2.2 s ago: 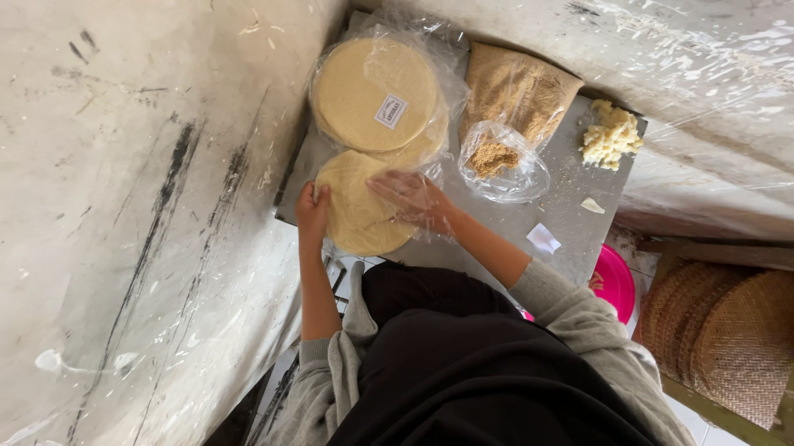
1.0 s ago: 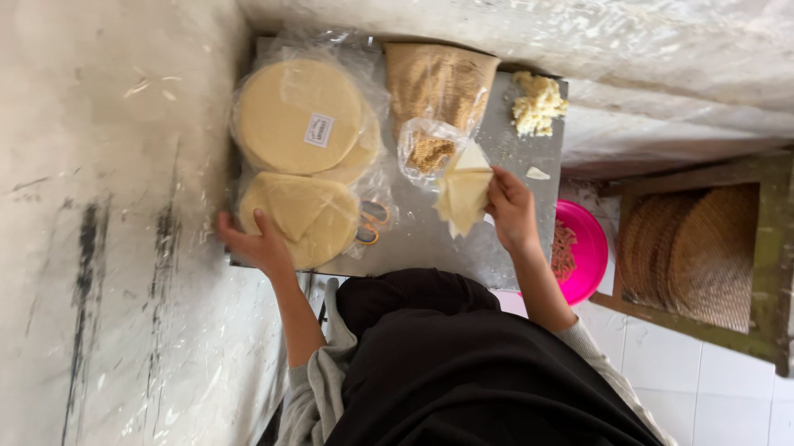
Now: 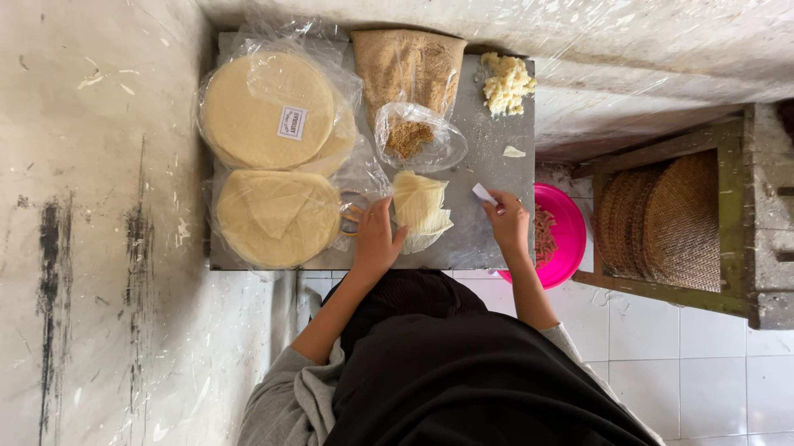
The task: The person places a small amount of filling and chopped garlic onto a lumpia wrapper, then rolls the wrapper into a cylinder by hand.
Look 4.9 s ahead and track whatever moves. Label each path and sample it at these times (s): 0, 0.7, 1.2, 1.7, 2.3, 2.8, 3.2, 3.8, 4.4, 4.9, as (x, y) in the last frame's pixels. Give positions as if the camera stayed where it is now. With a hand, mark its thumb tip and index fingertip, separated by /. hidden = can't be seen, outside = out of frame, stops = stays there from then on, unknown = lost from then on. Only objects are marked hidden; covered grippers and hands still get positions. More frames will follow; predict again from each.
white paper slip: (485, 195) (383, 166) (302, 143) stops
single wedge lumpia wrapper: hidden hidden (437, 196) (496, 179) (496, 172) (495, 172) (488, 169) stops
left hand: (406, 226)/(390, 195) (417, 209)/(407, 185) (418, 216)/(411, 204) (479, 179)/(476, 175) (475, 170)/(473, 169) (472, 168)/(471, 164) stops
right hand: (484, 204)/(491, 190) (379, 131)/(380, 105) (443, 219)/(456, 211) (519, 164)/(522, 154) (523, 140)/(515, 109) (514, 138)/(502, 124) (512, 176)/(495, 153) (506, 183)/(494, 149) (502, 184)/(490, 148) (512, 183)/(492, 151)

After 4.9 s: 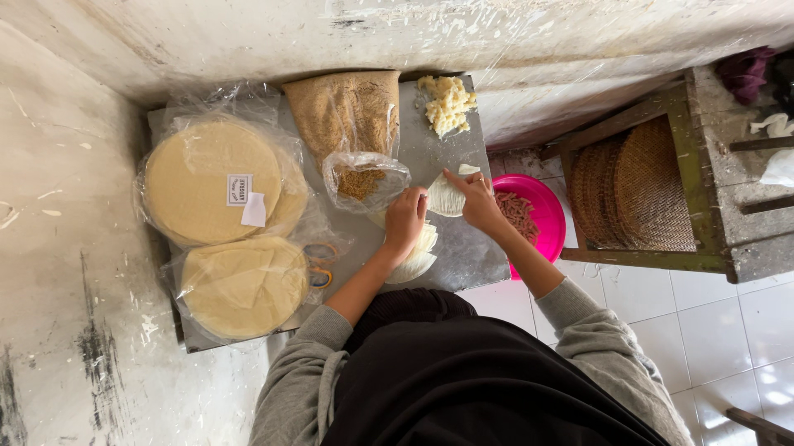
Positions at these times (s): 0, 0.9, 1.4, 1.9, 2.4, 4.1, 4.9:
plastic bag of cut lumpia wrappers: (244, 287) (244, 287) (244, 287) (244, 287) (244, 287) (240, 284) (193, 301)
left hand: (426, 197)/(424, 193) (427, 198)/(424, 194) (429, 202)/(423, 200) (425, 218)/(426, 204) (425, 207)/(427, 193) (304, 302)/(261, 281) (260, 311)/(236, 288)
right hand: (473, 201)/(447, 173) (475, 208)/(451, 178) (471, 230)/(452, 200) (472, 212)/(457, 199) (347, 231)/(334, 227) (382, 277)/(385, 271) (242, 269)/(237, 260)

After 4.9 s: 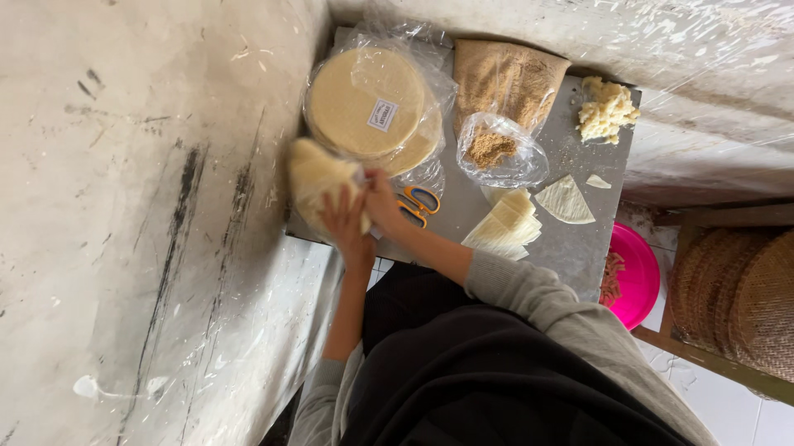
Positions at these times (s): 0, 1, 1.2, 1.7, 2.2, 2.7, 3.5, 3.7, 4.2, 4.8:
stack of wedge-shaped wrappers: (506, 227) (515, 229) (517, 231) (445, 213) (435, 204) stops
folded white paper scoop: (362, 177) (541, 197) (564, 201) (560, 212) (568, 208) (502, 158) (491, 152) (496, 153) (506, 192) (495, 211)
single wedge lumpia wrapper: (564, 202) (564, 202) (564, 202) (564, 202) (565, 204) (571, 213) (512, 226) (510, 221) (507, 216) (498, 216)
left hand: (364, 221)/(359, 192) (510, 222)/(495, 190) (513, 225)/(505, 206) (441, 200)/(430, 179) (542, 205)/(535, 195) (531, 200)/(526, 188) (480, 216)/(481, 213) (476, 216)/(479, 211) (478, 214)/(477, 205) (481, 221)/(481, 202)
right hand: (360, 183)/(359, 175) (548, 191)/(550, 189) (568, 207)/(570, 206) (573, 219)/(577, 216) (577, 219)/(581, 217) (517, 167)/(518, 163) (507, 152)/(509, 152) (511, 155)/(514, 154) (518, 200)/(521, 195) (516, 226)/(509, 215)

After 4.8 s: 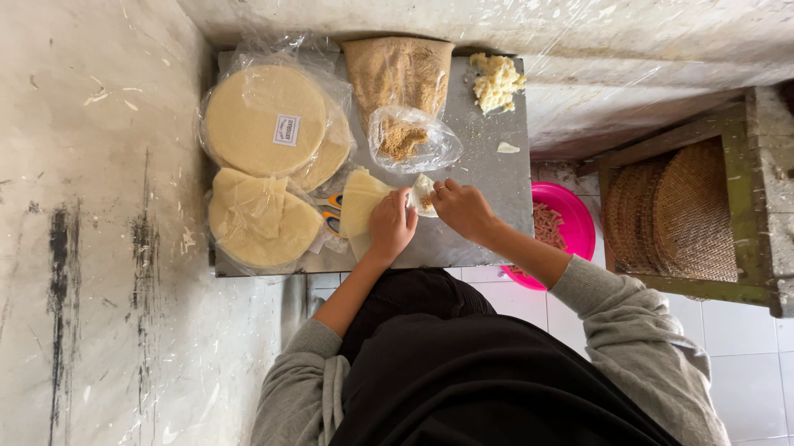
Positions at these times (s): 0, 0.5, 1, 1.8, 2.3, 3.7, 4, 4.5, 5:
stack of wedge-shaped wrappers: (361, 207) (361, 207) (361, 207) (361, 207) (361, 207) (361, 207) (361, 207) (361, 207) (377, 189)
folded white paper scoop: (429, 196) (474, 173) stops
single wedge lumpia wrapper: (423, 198) (445, 191) (443, 185) (435, 173) (438, 159) (435, 176) (435, 178) (435, 162) (439, 169)
left hand: (415, 208)/(409, 190) (423, 217)/(421, 196) (419, 218)/(423, 204) (426, 197)/(418, 195) (428, 198)/(424, 191) (424, 202)/(419, 198) (423, 193)/(416, 192) (420, 193)/(418, 189) (391, 204)/(381, 193)
right hand: (450, 205)/(441, 195) (462, 202)/(475, 191) (436, 205)/(439, 197) (433, 197)/(438, 186) (438, 199)/(437, 191) (438, 203)/(436, 196) (436, 195)/(437, 190) (440, 195)/(437, 186) (448, 192)/(444, 183)

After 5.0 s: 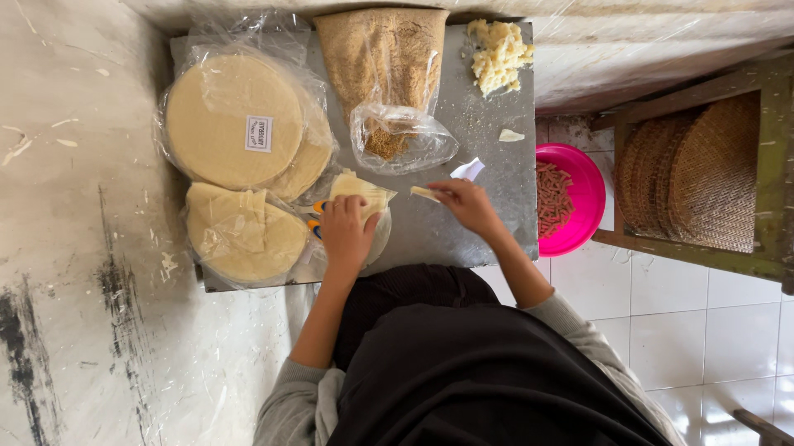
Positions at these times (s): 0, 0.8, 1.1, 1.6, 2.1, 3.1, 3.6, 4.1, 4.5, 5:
single wedge lumpia wrapper: hidden (358, 237) (377, 225) (440, 205) (443, 208) (441, 206) (431, 210) (429, 212) (427, 205) (434, 211)
left hand: (378, 214)/(365, 204) (352, 229)/(342, 228) (368, 220)/(364, 215) (429, 215)/(412, 176) (422, 209)/(418, 188) (423, 207)/(413, 186) stops
right hand: (440, 195)/(435, 184) (438, 223)/(422, 187) (441, 215)/(422, 194) (453, 211)/(469, 175) (504, 150)/(504, 122) (462, 191)/(442, 187) (449, 218)/(435, 186) (457, 215)/(436, 180) (439, 215)/(429, 181) (465, 206)/(428, 178)

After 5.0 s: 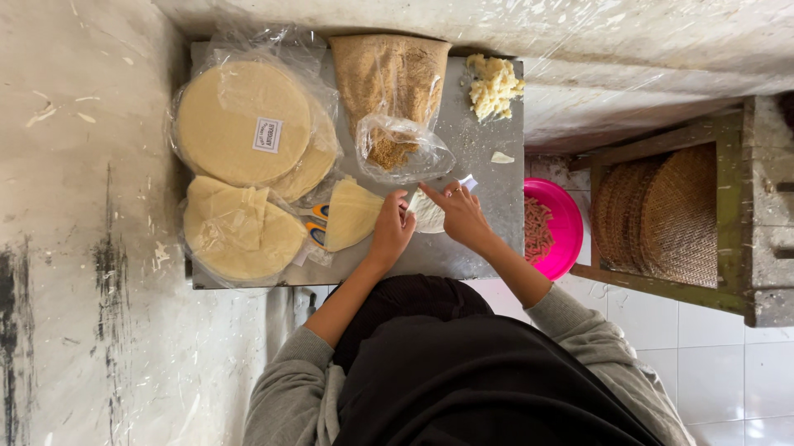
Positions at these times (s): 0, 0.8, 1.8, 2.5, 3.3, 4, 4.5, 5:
folded white paper scoop: (466, 183) (459, 189) (417, 201) (407, 146) (407, 151) (440, 217) (438, 216) (473, 197)
right hand: (456, 212)/(422, 184) (473, 192)/(466, 165) (423, 207)/(411, 180) (428, 171)/(431, 146) (413, 162)/(433, 136) (449, 220)/(466, 195) (454, 224)/(444, 199) (481, 204)/(483, 184)

